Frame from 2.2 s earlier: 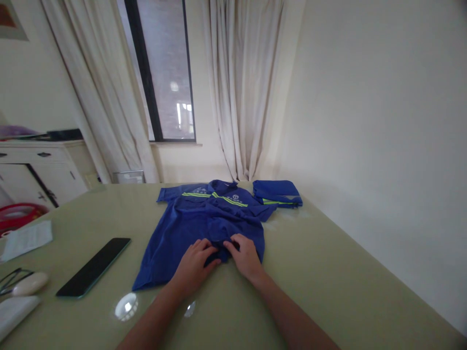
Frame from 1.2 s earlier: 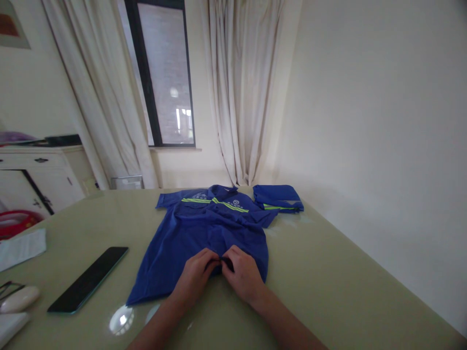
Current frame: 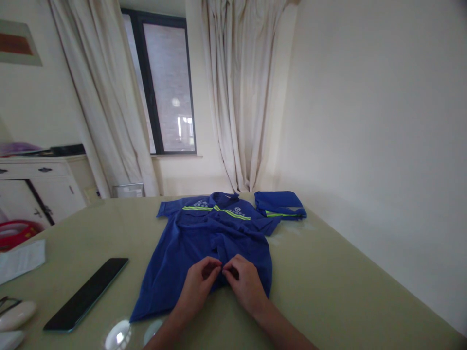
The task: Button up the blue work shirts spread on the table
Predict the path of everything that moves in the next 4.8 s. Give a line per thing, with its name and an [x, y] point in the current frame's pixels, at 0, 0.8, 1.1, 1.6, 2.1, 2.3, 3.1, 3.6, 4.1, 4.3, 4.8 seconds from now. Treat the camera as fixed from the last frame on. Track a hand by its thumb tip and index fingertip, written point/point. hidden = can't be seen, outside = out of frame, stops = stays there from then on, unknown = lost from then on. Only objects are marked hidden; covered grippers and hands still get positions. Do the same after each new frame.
blue short-sleeved work shirt with reflective stripe: [213, 242] [215, 243] [214, 243] [213, 245] [213, 252] [214, 259] stops
left hand: [222, 267]/[223, 267] [218, 275]/[223, 276] [218, 275]/[222, 276] [221, 278]/[222, 281] [205, 270]/[207, 266] [205, 269]/[206, 271] [215, 274]/[218, 276] [215, 267]/[220, 271] stops
right hand: [227, 271]/[223, 273] [225, 271]/[224, 274] [228, 269]/[224, 271] [231, 272]/[224, 275] [227, 268]/[223, 265] [227, 270]/[224, 271] [224, 270]/[219, 268] [225, 268]/[217, 266] stops

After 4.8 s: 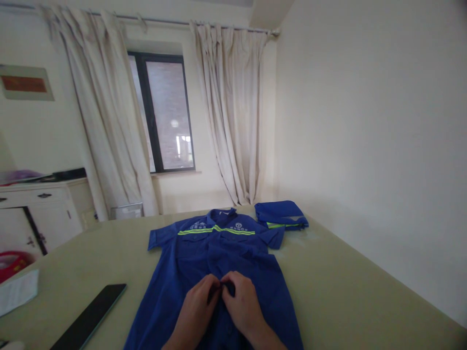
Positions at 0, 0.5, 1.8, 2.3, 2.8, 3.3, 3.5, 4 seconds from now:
left hand: [216, 290]/[222, 292] [216, 291]/[221, 293] [219, 284]/[218, 277] [218, 284]/[217, 275] [217, 283]/[217, 281] [217, 282]/[218, 278] stops

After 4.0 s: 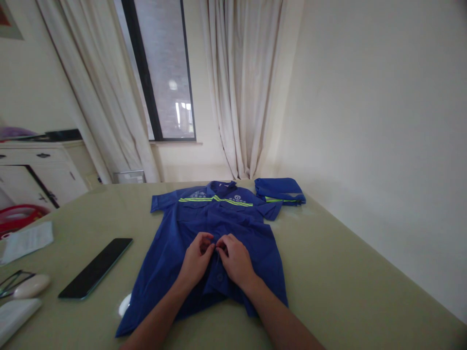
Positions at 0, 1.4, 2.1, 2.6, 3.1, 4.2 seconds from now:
blue short-sleeved work shirt with reflective stripe: [215, 244] [214, 245] [216, 261] [221, 257] stops
left hand: [214, 244]/[213, 238] [203, 243]/[206, 236] [210, 253]/[213, 250] [218, 256]/[221, 253] [214, 254]/[221, 251] [219, 247]/[220, 247]
right hand: [220, 248]/[216, 248] [223, 260]/[219, 242] [220, 251]/[222, 250] [231, 243]/[228, 246] [223, 256]/[221, 253] [226, 247]/[222, 249]

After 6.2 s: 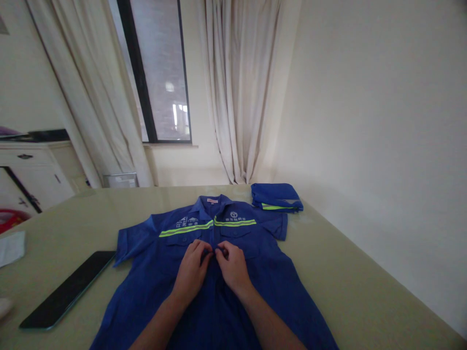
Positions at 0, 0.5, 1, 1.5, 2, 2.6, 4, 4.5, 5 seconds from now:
blue short-sleeved work shirt with reflective stripe: [215, 285] [214, 288] [216, 288] [216, 290] [216, 298] [216, 309] stops
left hand: [210, 252]/[212, 254] [207, 252]/[211, 249] [210, 252]/[213, 246] [208, 247]/[213, 248] [212, 265]/[218, 249] [209, 264]/[215, 256] [215, 252]/[217, 250] stops
right hand: [218, 250]/[214, 250] [216, 252]/[211, 254] [218, 250]/[216, 253] [223, 249]/[217, 241] [221, 263]/[216, 251] [224, 246]/[225, 249] [223, 258]/[218, 254] [223, 251]/[222, 253] [223, 247]/[217, 252]

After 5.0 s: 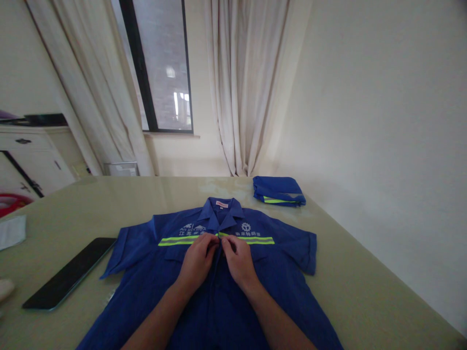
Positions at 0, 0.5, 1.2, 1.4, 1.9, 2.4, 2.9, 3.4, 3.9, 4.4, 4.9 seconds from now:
blue short-sleeved work shirt with reflective stripe: [217, 298] [217, 298] [217, 295] [217, 294] [217, 294] [217, 296] [218, 296] [216, 295] [219, 291] [218, 294] [217, 287]
left hand: [215, 244]/[220, 244] [221, 244]/[217, 239] [213, 241]/[219, 241] [207, 240]/[215, 234] [144, 239]/[140, 243] [152, 227]/[144, 219] [179, 236]/[176, 224] [184, 236]/[175, 224] [224, 257]/[228, 240] [224, 256]/[226, 238] [186, 229]/[187, 222]
right hand: [224, 238]/[218, 242] [221, 244]/[222, 245] [228, 241]/[223, 237] [228, 239]/[222, 231] [212, 252]/[214, 227] [211, 254]/[213, 235] [211, 255]/[213, 235] [282, 223]/[287, 222] [304, 243]/[305, 231] [262, 236]/[260, 220] [258, 217]/[262, 209]

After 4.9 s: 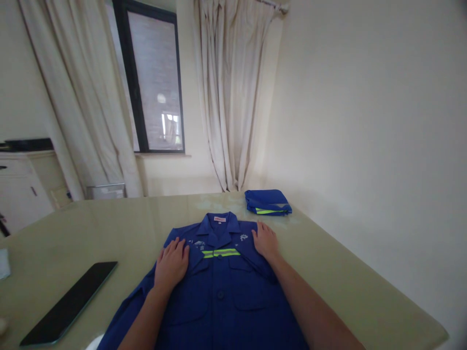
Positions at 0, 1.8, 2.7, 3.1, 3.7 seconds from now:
left hand: [185, 247]/[185, 240] [179, 236]/[179, 231] [180, 234]/[179, 230] [173, 240]/[169, 238] [168, 241]/[166, 242]
right hand: [253, 228]/[256, 220] [262, 235]/[261, 227] [265, 234]/[261, 223] [271, 233]/[267, 231] [276, 228]/[271, 233]

